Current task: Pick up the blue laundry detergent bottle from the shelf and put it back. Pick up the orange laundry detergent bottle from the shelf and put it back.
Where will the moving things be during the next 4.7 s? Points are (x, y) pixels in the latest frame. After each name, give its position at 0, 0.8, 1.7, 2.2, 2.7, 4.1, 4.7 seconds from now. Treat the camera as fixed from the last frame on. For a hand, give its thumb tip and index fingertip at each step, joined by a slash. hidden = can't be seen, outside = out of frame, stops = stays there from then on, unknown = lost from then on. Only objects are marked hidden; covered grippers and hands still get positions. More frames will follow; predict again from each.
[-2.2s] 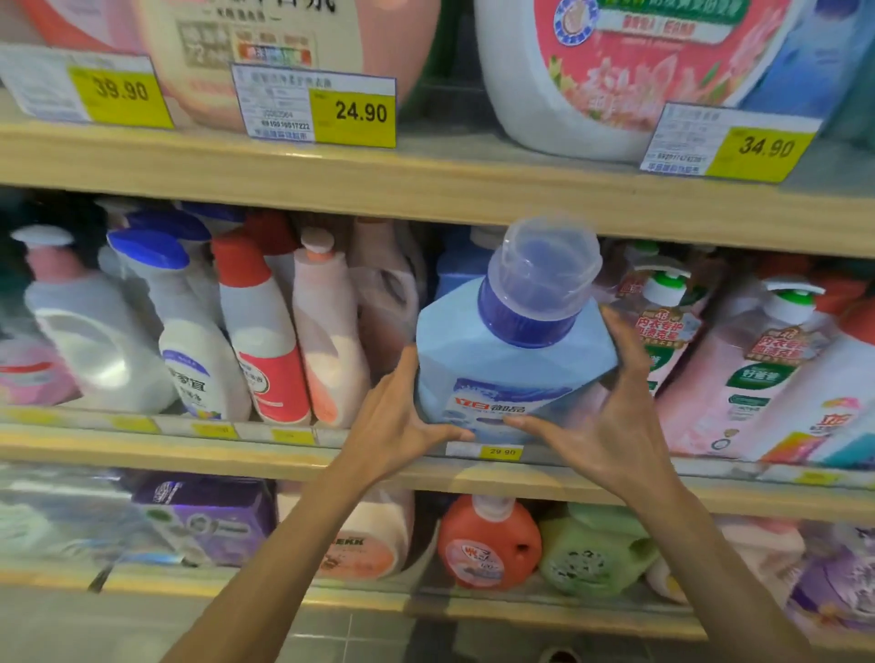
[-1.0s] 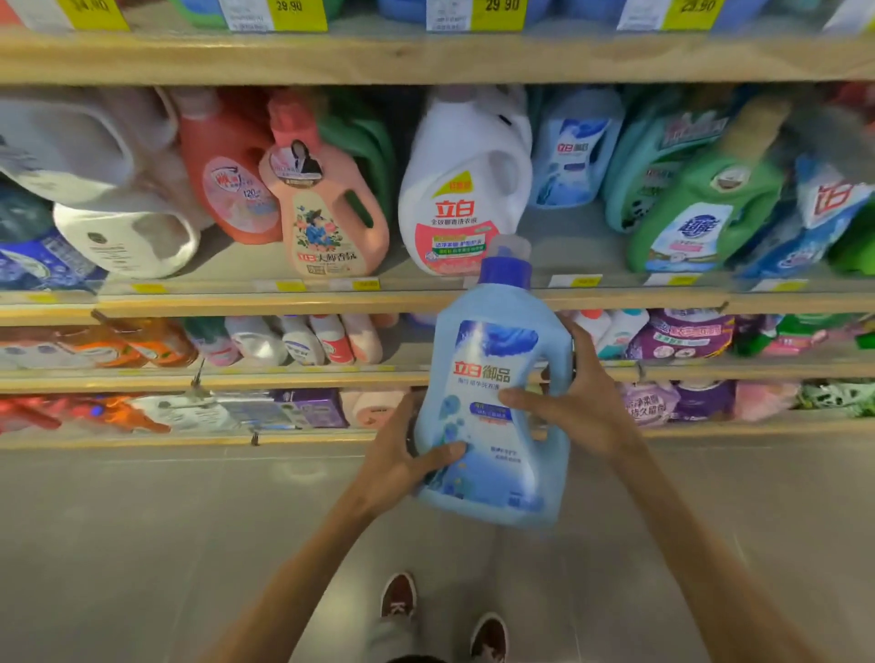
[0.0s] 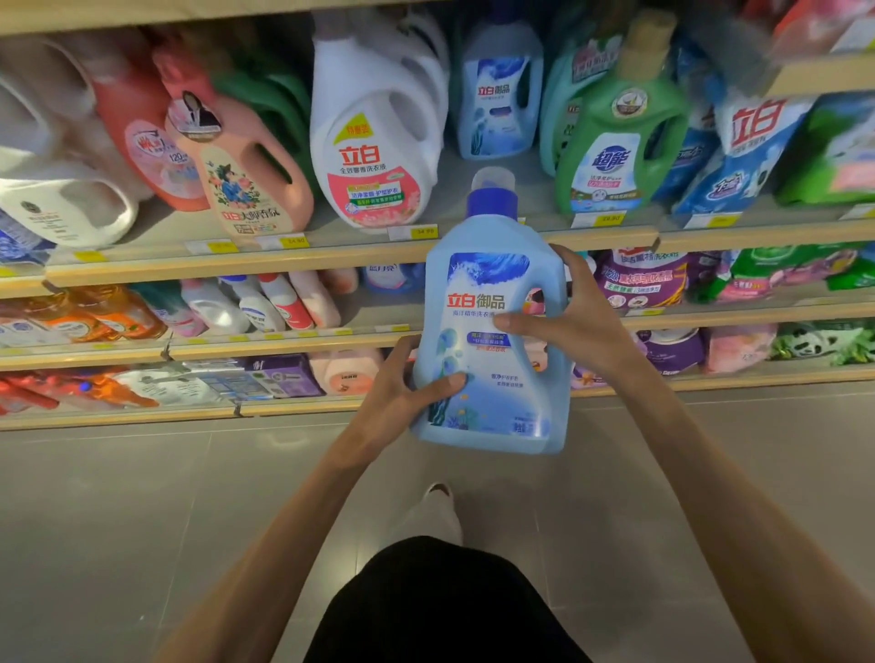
light blue detergent bottle with purple collar: (492, 328) (500, 137) (500, 126) (499, 133) (499, 134) (487, 153) hidden
left hand: (465, 377)/(442, 345) (479, 204)/(462, 179) (488, 195)/(456, 163) (485, 199)/(458, 172) (484, 204)/(458, 176) (353, 381)/(344, 362) (360, 395)/(357, 388)
right hand: (498, 318)/(535, 251) (501, 139)/(537, 75) (509, 165)/(542, 94) (511, 169)/(545, 100) (513, 165)/(547, 96) (443, 386)/(450, 349) (416, 407)/(430, 384)

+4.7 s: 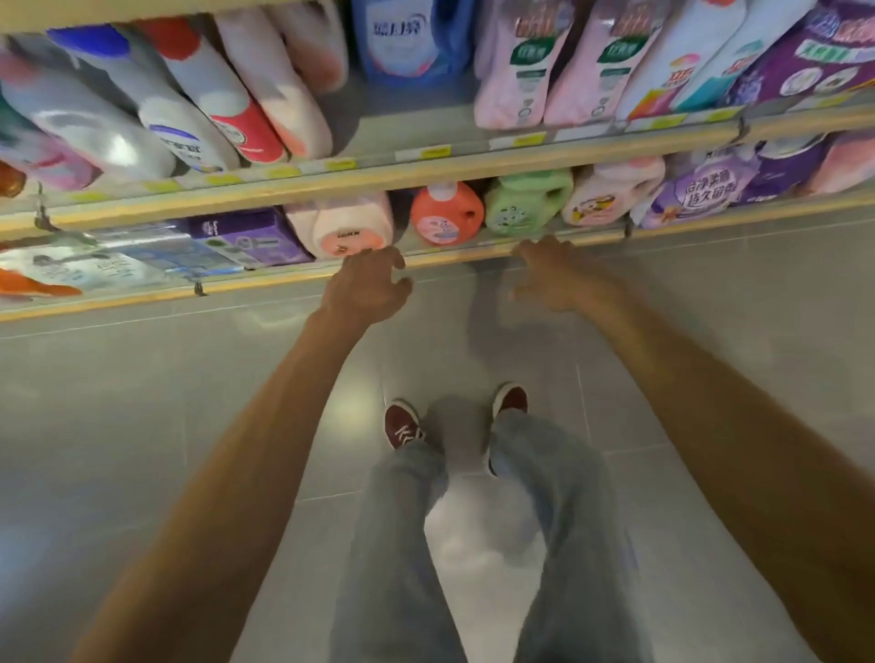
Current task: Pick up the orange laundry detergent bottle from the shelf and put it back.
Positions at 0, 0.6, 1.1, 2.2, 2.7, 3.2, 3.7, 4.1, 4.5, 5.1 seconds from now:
orange detergent bottle with clear cap: (446, 213) (446, 213) (445, 205) (443, 234) (447, 271) (437, 280) (382, 294) (316, 314) (114, 342) hidden
left hand: (410, 279)/(399, 265) (418, 254)/(405, 219) (439, 242)/(414, 203) (438, 273)/(411, 236) (434, 292)/(423, 272) (421, 297)/(413, 279) (370, 317)/(359, 304) (311, 353)/(297, 335) (118, 415)/(118, 374) unknown
right hand: (508, 292)/(519, 250) (475, 250)/(479, 215) (451, 232)/(478, 182) (448, 262)/(470, 203) (453, 279)/(473, 232) (440, 281)/(453, 235) (389, 297)/(398, 247) (334, 321)/(336, 243) (101, 334)/(125, 184) unknown

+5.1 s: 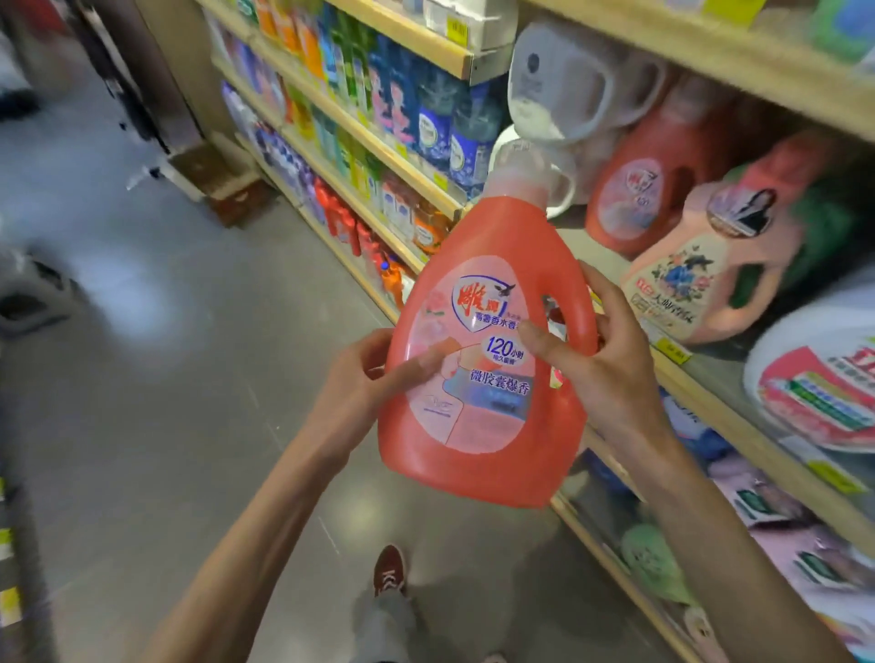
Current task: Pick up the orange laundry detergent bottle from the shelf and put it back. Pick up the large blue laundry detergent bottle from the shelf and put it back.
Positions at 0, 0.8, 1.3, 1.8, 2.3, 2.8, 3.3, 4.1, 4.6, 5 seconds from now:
orange detergent bottle with clear cap: (489, 349) (431, 265) (503, 222) (577, 198) (604, 175) (617, 186) (601, 198) (602, 195) (611, 184) (611, 184)
left hand: (436, 358)/(433, 342) (375, 264)/(389, 266) (460, 226)/(460, 224) (534, 211)/(536, 204) (557, 203)/(567, 173) (570, 207)/(579, 175) (560, 220)/(574, 193) (560, 214)/(568, 193) (513, 212)/(534, 196) (474, 280)/(501, 269)
right hand: (517, 324)/(568, 262) (458, 243)/(503, 184) (526, 212)/(574, 162) (579, 202)/(645, 154) (593, 185)/(681, 132) (604, 209)/(674, 197) (589, 208)/(666, 190) (598, 219)/(653, 202) (552, 269)/(597, 255) (522, 371)/(571, 360)

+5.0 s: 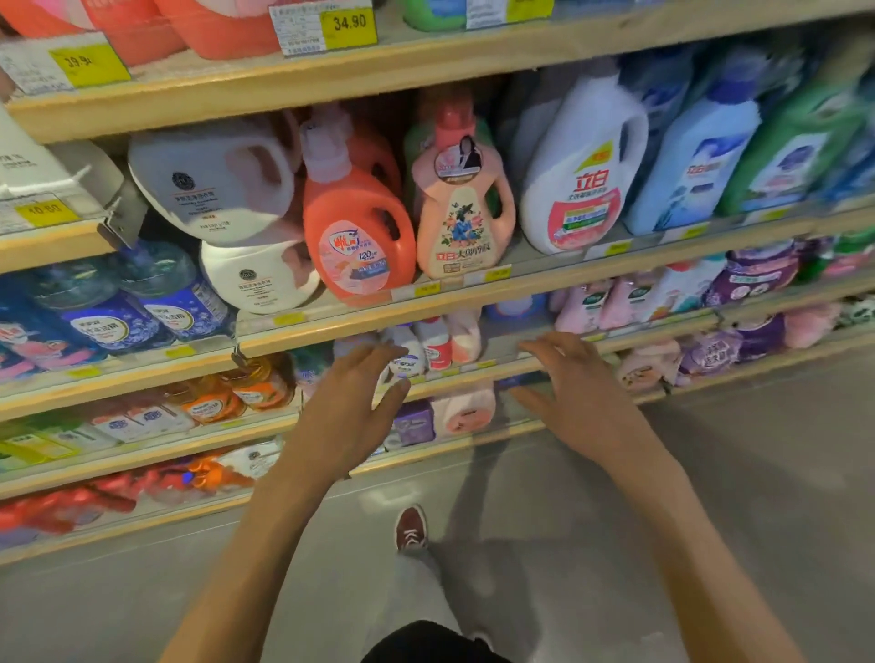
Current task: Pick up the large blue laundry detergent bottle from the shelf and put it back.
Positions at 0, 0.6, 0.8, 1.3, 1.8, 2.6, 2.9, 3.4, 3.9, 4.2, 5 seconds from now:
left hand: (405, 380)/(404, 349) (531, 367)/(528, 309) (605, 327)/(594, 275) (709, 223)/(685, 176) (689, 189)/(650, 152) (610, 180)/(564, 138) (541, 179)/(496, 140) (481, 193)/(441, 161) (460, 222)/(431, 194) (472, 227)/(446, 197) outside
right hand: (515, 389)/(521, 344) (663, 388)/(672, 326) (735, 351)/(742, 283) outside (811, 184)/(789, 121) (728, 158)/(692, 102) (676, 154)/(647, 92) (622, 168)/(602, 107) (611, 201)/(598, 148) (612, 215)/(604, 163) outside

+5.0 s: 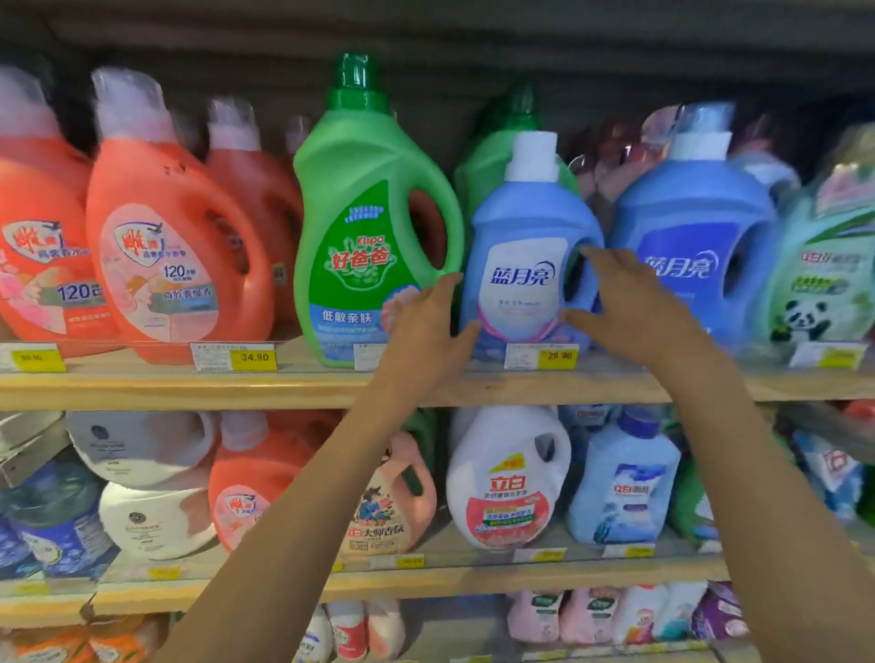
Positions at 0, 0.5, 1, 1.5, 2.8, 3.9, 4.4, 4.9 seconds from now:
blue detergent bottle with white cap and white label: (530, 267) (530, 270) (531, 272) (543, 257) outside outside outside (472, 623)
left hand: (475, 324)/(455, 280) (512, 321)/(465, 254) (514, 321)/(471, 247) (529, 313)/(482, 230) outside/(451, 660) outside outside (454, 642)/(435, 619)
right hand: (562, 315)/(586, 247) (536, 271)/(567, 186) (540, 272)/(562, 191) (555, 270)/(580, 179) outside/(561, 564) outside outside/(507, 621) (474, 617)/(492, 564)

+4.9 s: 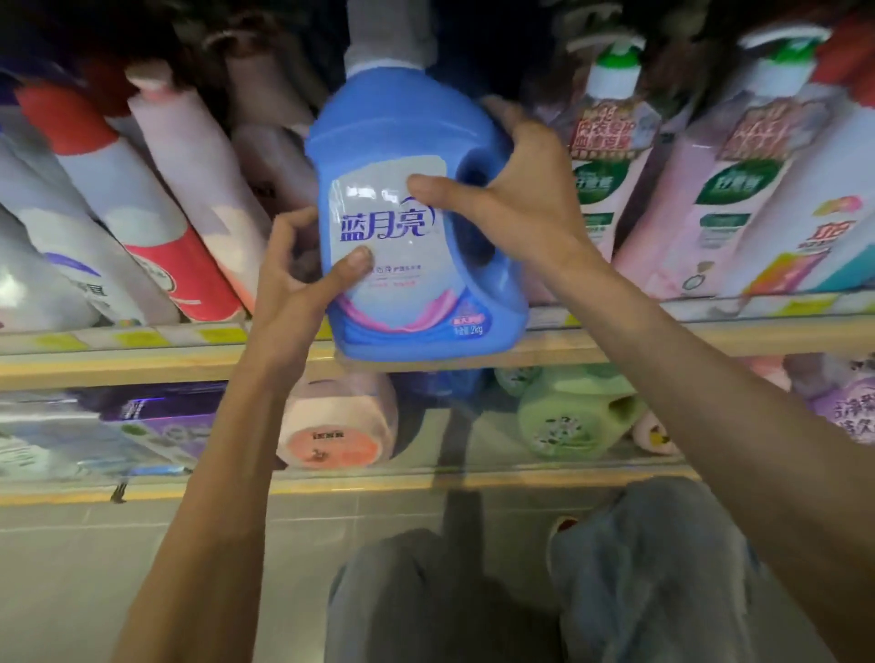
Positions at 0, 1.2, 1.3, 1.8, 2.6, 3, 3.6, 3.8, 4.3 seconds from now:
left hand: (368, 256)/(335, 228) (384, 264)/(337, 208) (383, 263)/(333, 205) (381, 266)/(335, 209) (355, 288)/(311, 219) (231, 250)/(236, 156) unknown
right hand: (403, 180)/(470, 107) (414, 223)/(455, 128) (412, 221)/(456, 128) (419, 223)/(465, 127) (460, 257)/(489, 172) (523, 245)/(540, 167) unknown

